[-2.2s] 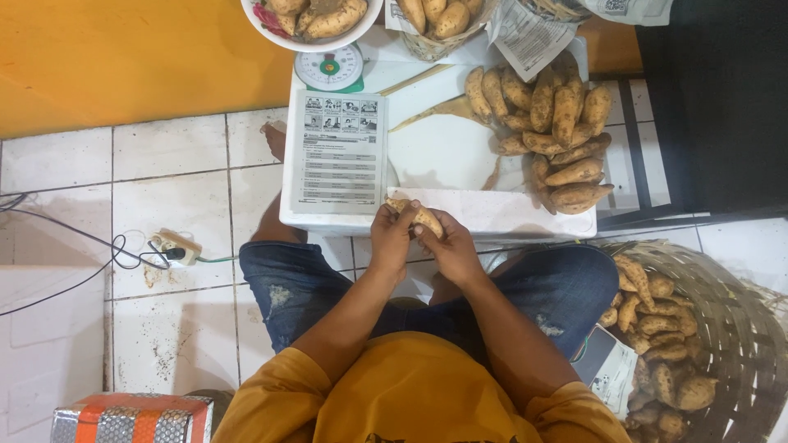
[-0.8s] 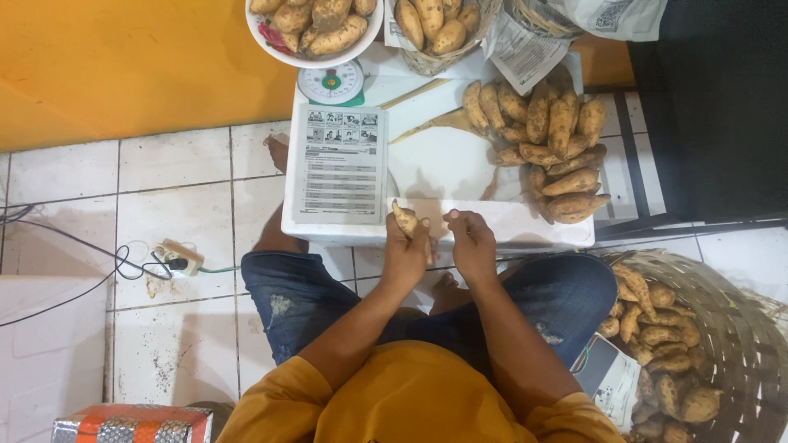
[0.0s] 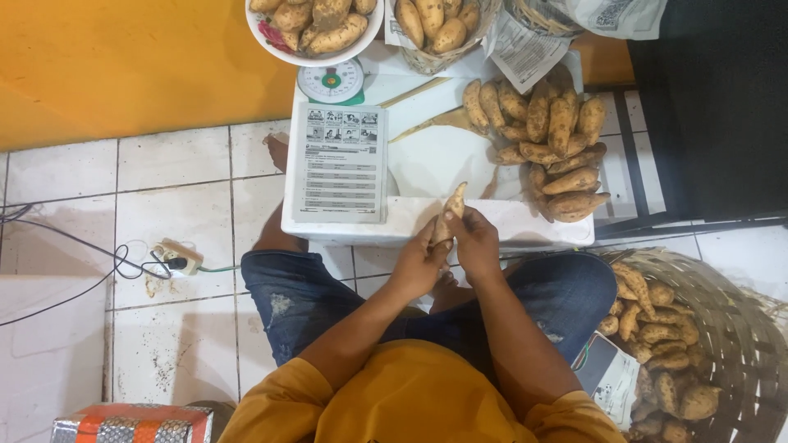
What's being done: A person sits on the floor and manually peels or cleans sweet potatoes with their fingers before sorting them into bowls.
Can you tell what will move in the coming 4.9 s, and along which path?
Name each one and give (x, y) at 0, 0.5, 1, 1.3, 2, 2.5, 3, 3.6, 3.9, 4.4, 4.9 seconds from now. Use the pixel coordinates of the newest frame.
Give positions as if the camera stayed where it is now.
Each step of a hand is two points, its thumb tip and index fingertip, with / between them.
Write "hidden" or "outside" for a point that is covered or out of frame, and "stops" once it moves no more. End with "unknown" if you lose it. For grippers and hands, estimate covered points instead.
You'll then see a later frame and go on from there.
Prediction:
left hand: (448, 243)/(440, 218) (448, 236)/(444, 224) (444, 232)/(439, 226) (447, 236)/(437, 229) (446, 236)/(439, 232) (449, 238)/(440, 233) (448, 238)/(441, 234) (436, 222)/(447, 241) (438, 221)/(435, 230) (420, 218)/(440, 229) (421, 215)/(436, 228)
right hand: (449, 215)/(450, 211) (457, 211)/(459, 213) (458, 209)/(457, 210) (461, 208)/(458, 205) (458, 211)/(455, 207) (460, 212)/(456, 210) (456, 213)/(455, 210) (442, 217)/(437, 214) (442, 213)/(433, 211) (435, 215)/(427, 225) (431, 215)/(425, 225)

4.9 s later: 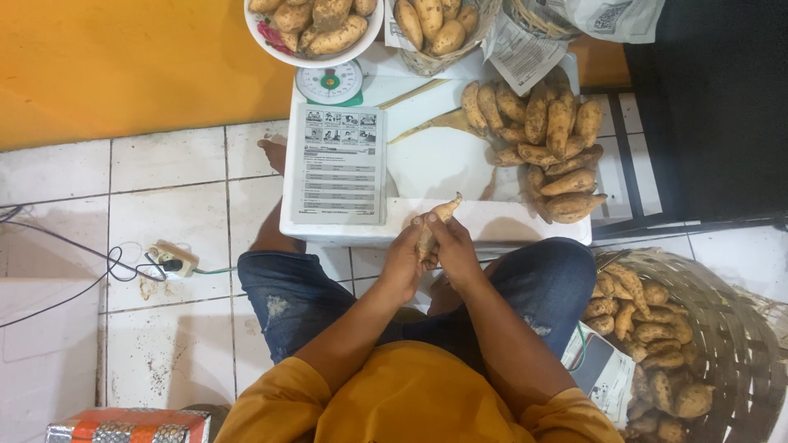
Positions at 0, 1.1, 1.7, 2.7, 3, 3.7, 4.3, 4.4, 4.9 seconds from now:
pointed sweet potato: (433, 226) (475, 212) (350, 184) outside outside outside stops
left hand: (419, 216)/(433, 229) (448, 234)/(444, 224) (345, 173)/(349, 171) (270, 5)/outside outside outside (398, 250)/(402, 245) (397, 247)/(401, 242) (394, 244)/(397, 239)
right hand: (429, 216)/(422, 225) (502, 199)/(465, 215) (430, 224)/(430, 253) (410, 205)/(419, 209) (408, 203)/(418, 207) (405, 193)/(412, 197) (400, 192)/(408, 197) (399, 192)/(409, 196) (577, 147)/(579, 141)

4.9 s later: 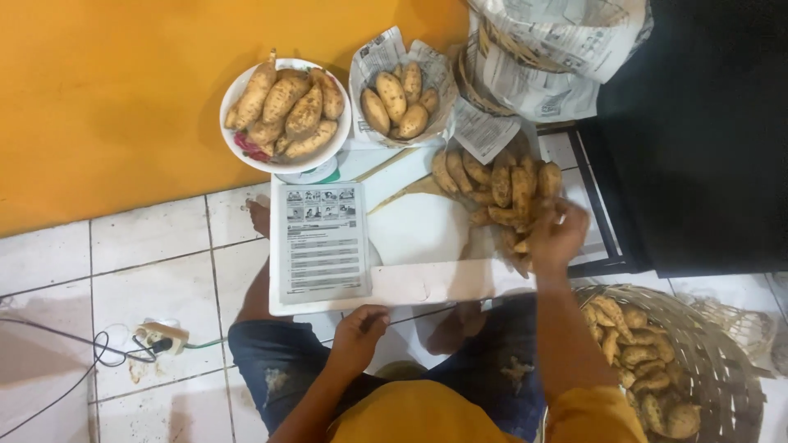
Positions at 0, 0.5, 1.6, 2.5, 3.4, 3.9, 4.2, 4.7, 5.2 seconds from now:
short plump sweet potato: (550, 181) (548, 176) (435, 293) (450, 296) (449, 305) (417, 286) (433, 298) (425, 298) (427, 306)
left hand: (386, 323)/(388, 316) (403, 322)/(405, 316) (413, 284)/(440, 279) (440, 288)/(457, 282) (440, 290)/(446, 300) (400, 261)/(412, 278) (421, 274)/(426, 288) (439, 289)/(433, 278) (421, 277)/(433, 280)
right hand: (552, 209)/(553, 204) (542, 179)/(552, 185) (435, 283)/(434, 271) (485, 252)/(468, 279) (493, 244)/(475, 270) (413, 305)/(421, 273) (433, 314)/(440, 284) (446, 287)/(428, 308) (450, 289)/(427, 321)

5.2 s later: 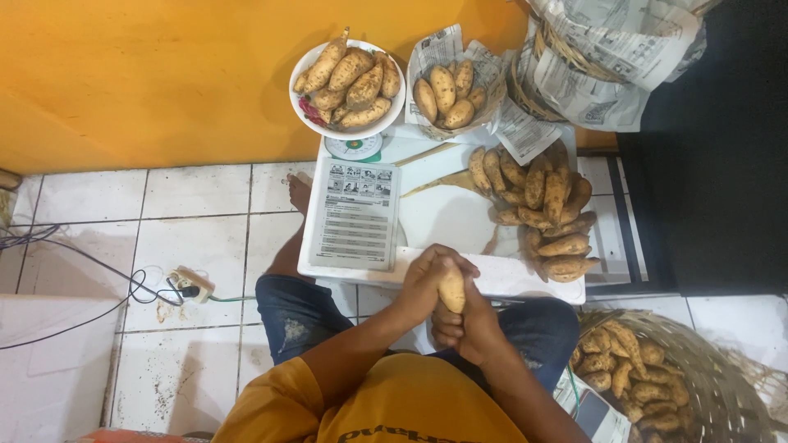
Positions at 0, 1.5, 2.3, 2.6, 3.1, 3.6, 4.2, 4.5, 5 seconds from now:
short plump sweet potato: (451, 287) (442, 284) (448, 288) (450, 289) (423, 266) (455, 285) (467, 283) (468, 295) (470, 302)
left hand: (451, 256)/(461, 262) (433, 253)/(445, 263) (453, 269)/(433, 246) (446, 268)/(458, 255) (409, 254)/(431, 252) (454, 273)/(464, 290) (466, 295)/(468, 287) (459, 289)/(469, 304) (465, 293)/(467, 312)
right hand: (474, 276)/(447, 302) (460, 287)/(464, 285) (456, 270)/(442, 267) (461, 261)/(450, 250) (437, 305)/(442, 319) (466, 268)/(455, 267) (490, 250)/(475, 268) (491, 247)/(482, 272) (496, 245)/(495, 275)

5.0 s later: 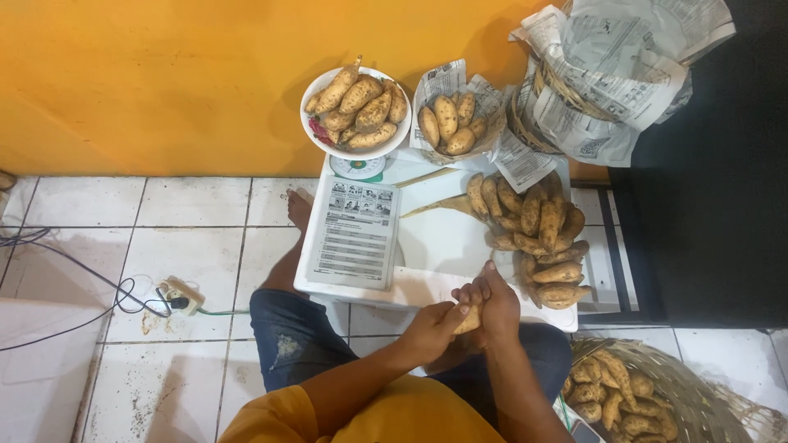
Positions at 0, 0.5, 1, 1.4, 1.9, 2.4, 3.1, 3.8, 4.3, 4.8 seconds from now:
short plump sweet potato: (467, 319) (460, 314) (453, 310) (455, 314) (433, 285) (448, 292) (476, 299) (473, 305) (469, 306) (477, 314)
left hand: (462, 309)/(462, 329) (440, 292)/(462, 297) (446, 292)/(454, 322) (454, 293)/(465, 306) (420, 276)/(445, 284) (430, 279)/(441, 276) (470, 313)/(466, 313) (471, 318)/(468, 312) (470, 317)/(467, 313) (476, 336)/(474, 320)
right hand: (493, 264)/(492, 293) (446, 291)/(443, 265) (457, 286)/(452, 268) (470, 276)/(455, 266) (431, 306)/(446, 269) (446, 307)/(454, 286) (493, 283)/(483, 269) (488, 280)/(471, 284) (480, 284)/(467, 283) (503, 279)/(490, 299)

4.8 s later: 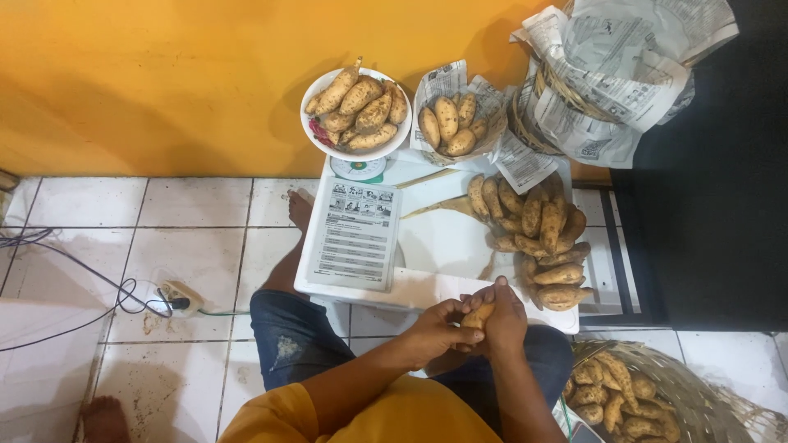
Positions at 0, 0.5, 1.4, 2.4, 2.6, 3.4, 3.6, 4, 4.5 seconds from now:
short plump sweet potato: (478, 315) (465, 306) (474, 302) (466, 318) (467, 315) (473, 326) (471, 317) (467, 330) (465, 319)
left hand: (477, 337)/(475, 320) (469, 318)/(468, 312) (466, 318)/(472, 317) (463, 306)/(474, 323) (472, 322)/(474, 321) (469, 316)/(481, 328) (478, 331)/(475, 325) (465, 315)/(479, 337) (474, 325)/(473, 328)
right hand: (504, 280)/(490, 299) (477, 290)/(460, 277) (478, 290)/(467, 283) (484, 286)/(474, 292) (487, 288)/(479, 296) (499, 285)/(480, 303) (502, 285)/(486, 301) stops

